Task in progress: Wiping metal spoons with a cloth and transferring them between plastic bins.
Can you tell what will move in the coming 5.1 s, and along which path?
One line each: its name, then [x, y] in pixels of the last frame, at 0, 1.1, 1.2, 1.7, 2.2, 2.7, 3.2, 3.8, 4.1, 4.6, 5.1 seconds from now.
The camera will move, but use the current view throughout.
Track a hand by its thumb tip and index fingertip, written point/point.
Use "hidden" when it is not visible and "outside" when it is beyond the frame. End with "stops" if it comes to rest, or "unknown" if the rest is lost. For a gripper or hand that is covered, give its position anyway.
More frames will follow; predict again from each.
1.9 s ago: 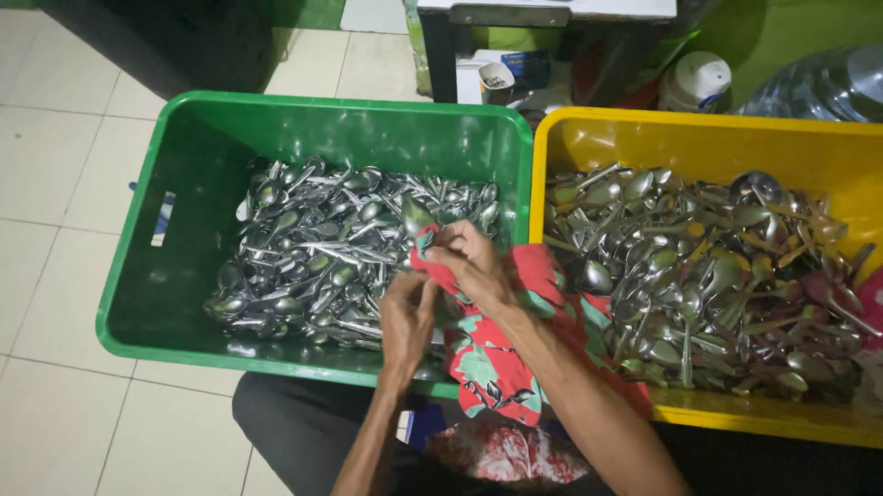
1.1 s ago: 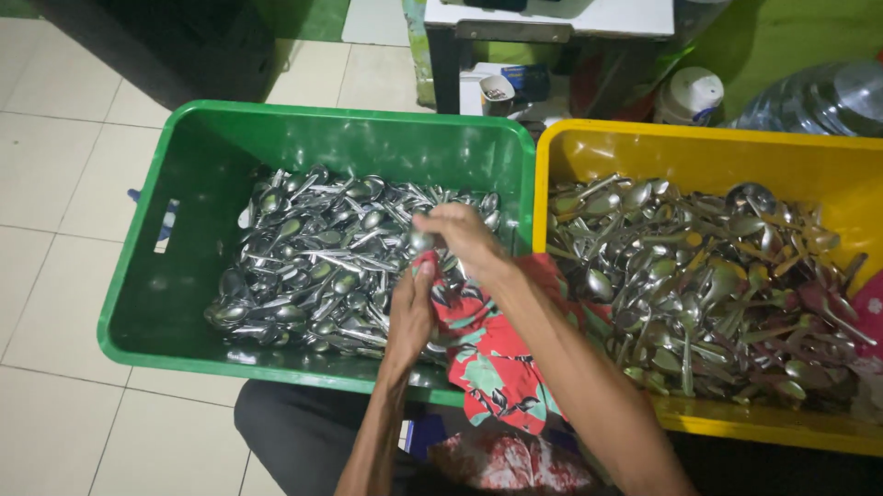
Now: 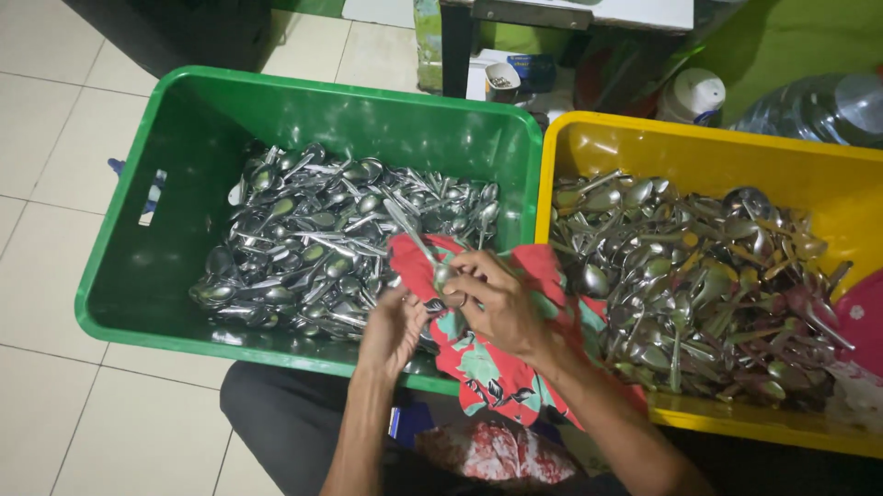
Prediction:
red floral cloth: [508, 344] [501, 328] [510, 334] [526, 322] [522, 339] [535, 325] [539, 334] [517, 332] [516, 331] [517, 335] [512, 315]
metal spoon: [422, 248] [490, 307] [480, 268] [401, 224] [418, 266] [403, 269] [451, 213] hidden hidden hidden hidden
left hand: [401, 283]/[420, 273] [432, 253]/[416, 244] [420, 248]/[431, 249] [404, 251]/[420, 275] [398, 289]/[424, 310] [390, 292]/[394, 293] [440, 271]/[454, 252] [434, 270]/[436, 268] [428, 266]/[433, 254] [432, 295]/[434, 293] [412, 253]/[422, 243]
right hand: [458, 288]/[446, 291] [520, 322]/[515, 315] [500, 248]/[492, 242] [435, 270]/[419, 237] [441, 227]/[428, 208] [423, 256]/[420, 244] [460, 245]/[442, 276] [463, 259]/[454, 213] [496, 240]/[484, 250] [505, 205]/[486, 226] [513, 223]/[508, 229]

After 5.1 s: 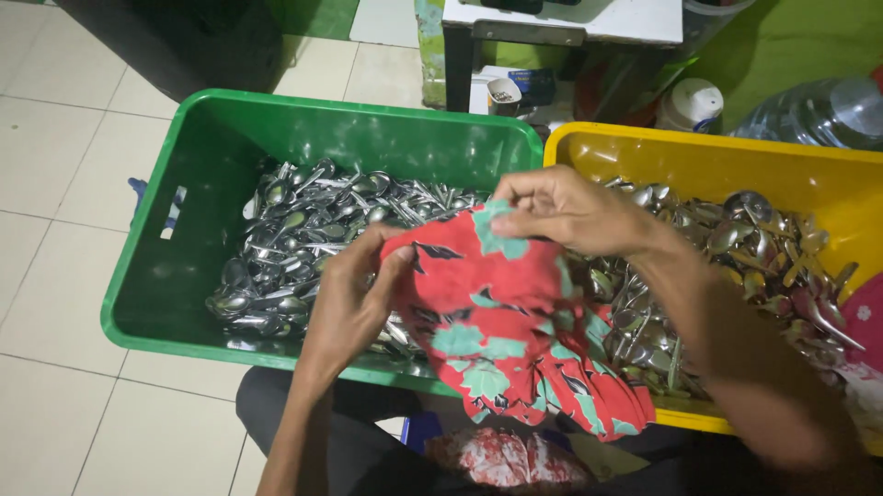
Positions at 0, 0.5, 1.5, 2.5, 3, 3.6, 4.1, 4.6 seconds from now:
red floral cloth: [508, 317] [507, 304] [504, 286] [504, 324] [636, 231] [508, 312] [510, 300] [505, 311]
left hand: [410, 257]/[420, 248] [412, 232]/[409, 222] [311, 215]/[324, 227] [475, 265]/[495, 258] [577, 374]/[567, 329] [379, 254]/[367, 246] [405, 193]/[414, 180] [405, 170]/[407, 164]
right hand: [507, 228]/[503, 234] [482, 205]/[477, 217] [676, 195]/[633, 166] [513, 349]/[495, 338] [645, 180]/[624, 130] [478, 200]/[484, 186] [475, 190]/[485, 181] [469, 193]/[479, 188]

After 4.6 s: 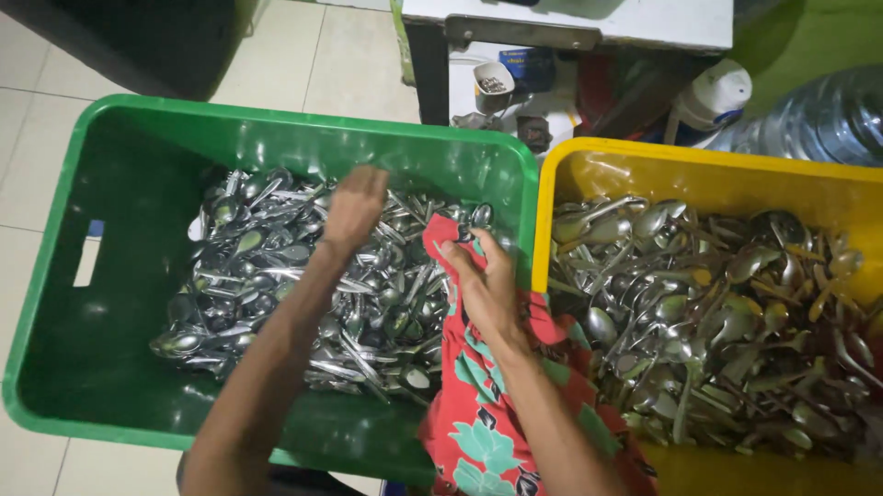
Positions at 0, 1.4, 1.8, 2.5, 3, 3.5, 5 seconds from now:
red floral cloth: [494, 386] [504, 417] [511, 395] [517, 429] [516, 413] [508, 410] [478, 453]
metal spoon: hidden [368, 327] [384, 323] [373, 337] [381, 323] [377, 303] [400, 291]
left hand: [377, 193]/[380, 186] [360, 350]/[383, 359] [381, 355]/[395, 368] [359, 349]/[374, 352] [369, 357]/[375, 368] [361, 341]/[381, 352] [393, 333]/[409, 371]
right hand: [450, 244]/[462, 231] [407, 299]/[398, 279] [410, 289]/[413, 281] [395, 316]/[379, 294] [414, 285]/[413, 285] [443, 273]/[437, 261] [399, 235]/[413, 253]

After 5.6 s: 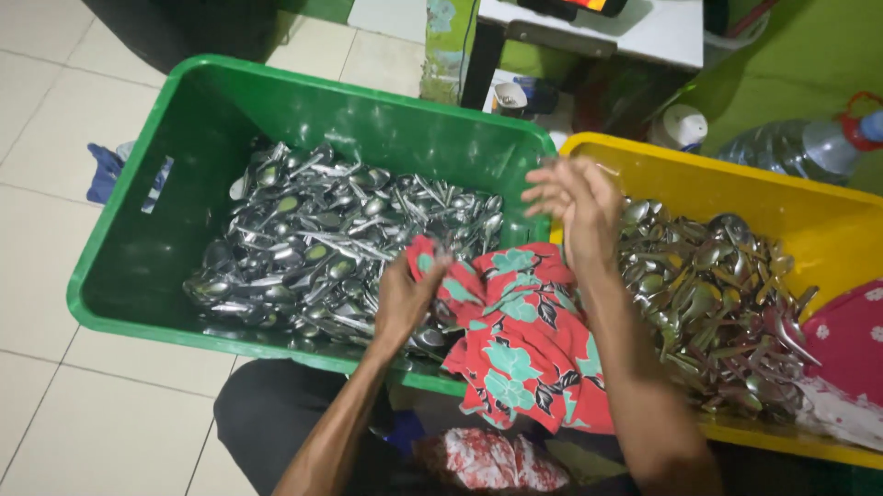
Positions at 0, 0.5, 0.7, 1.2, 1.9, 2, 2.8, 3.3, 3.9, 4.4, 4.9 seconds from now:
red floral cloth: [521, 335] [538, 337] [538, 337] [529, 340] [522, 338] [526, 336] [519, 335] [507, 328] [516, 305] [510, 304] [509, 322]
metal spoon: [442, 230] [436, 236] [428, 242] [499, 308] [426, 238] [431, 234] [397, 239] hidden hidden hidden hidden
left hand: [452, 270]/[441, 273] [436, 261]/[450, 267] [436, 254]/[434, 276] [447, 251]/[450, 282] [422, 253]/[439, 262] [416, 257]/[438, 263] [406, 260]/[414, 274] [437, 240]/[422, 229] [431, 235]/[427, 219] [461, 228]/[463, 220] [394, 200]/[399, 194]
right hand: [560, 161]/[551, 172] [466, 274]/[466, 261] [462, 290]/[458, 279] [542, 307]/[523, 301] [484, 245]/[479, 220] [481, 234]/[480, 215] [464, 235]/[470, 226] [461, 244]/[474, 216] [488, 196]/[498, 200] [512, 192]/[506, 192] [512, 195]/[506, 200]

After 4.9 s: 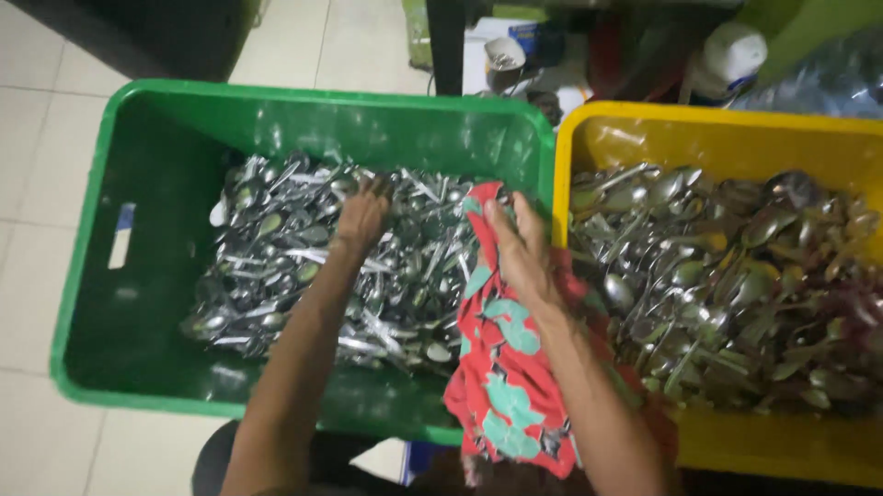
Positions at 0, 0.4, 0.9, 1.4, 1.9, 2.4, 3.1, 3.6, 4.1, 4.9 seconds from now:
red floral cloth: [508, 344] [513, 339] [515, 359] [522, 372] [537, 383] [532, 374] [533, 382] [529, 379] [527, 381] [530, 387]
metal spoon: hidden hidden [334, 257] [398, 363] [407, 279] [418, 267] [424, 268] [411, 283] [417, 242] [437, 281]
left hand: [380, 203]/[385, 194] [379, 200]/[378, 197] [334, 269]/[334, 281] [381, 345]/[377, 350] [402, 289]/[401, 301] [399, 290]/[408, 307] [405, 286]/[415, 306] [388, 289]/[391, 311] [422, 281]/[419, 293] [416, 307]/[421, 325]
right hand: [499, 198]/[495, 201] [497, 196]/[487, 202] [472, 225]/[479, 204] [475, 234]/[483, 215] [424, 267]/[419, 255] [439, 245]/[447, 241] [458, 247]/[458, 247] [447, 264]/[439, 245] [449, 267]/[452, 254] [452, 245]/[455, 247]

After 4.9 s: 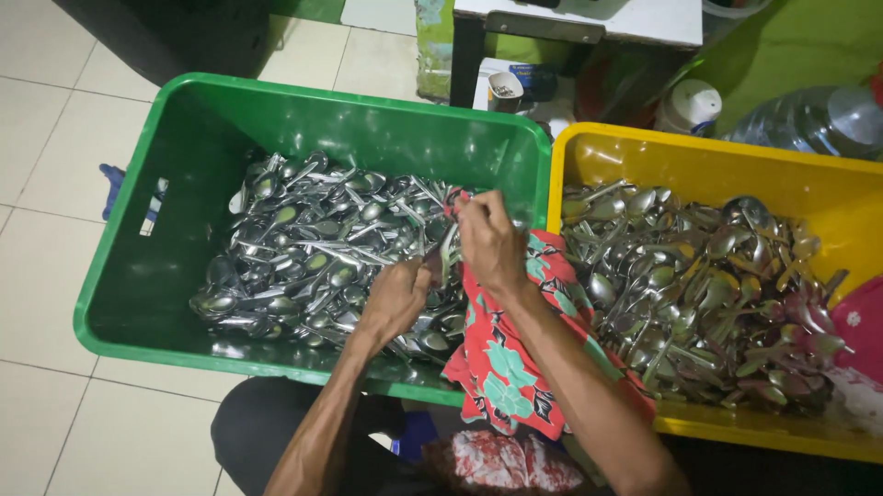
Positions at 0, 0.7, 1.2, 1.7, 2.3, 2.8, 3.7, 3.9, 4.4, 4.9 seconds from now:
metal spoon: [443, 248] [461, 249] [435, 252] [446, 266] [437, 183] [416, 201] [445, 253] [445, 259] [434, 245] hidden
left hand: [423, 270]/[425, 291] [463, 279]/[436, 267] [437, 268]/[437, 281] [420, 278]/[426, 291] [489, 297]/[465, 265] [442, 233]/[438, 239] [444, 268]/[446, 281] [446, 272]/[442, 284] [446, 252]/[420, 238] [393, 224]/[420, 219]
right hand: [459, 215]/[461, 217] [483, 210]/[490, 202] [453, 234]/[444, 220] [468, 218]/[456, 206] [480, 207]/[475, 209] [464, 219]/[459, 220] [447, 234]/[431, 220] [450, 229]/[437, 218] [447, 242]/[449, 233] [420, 258]/[412, 250]

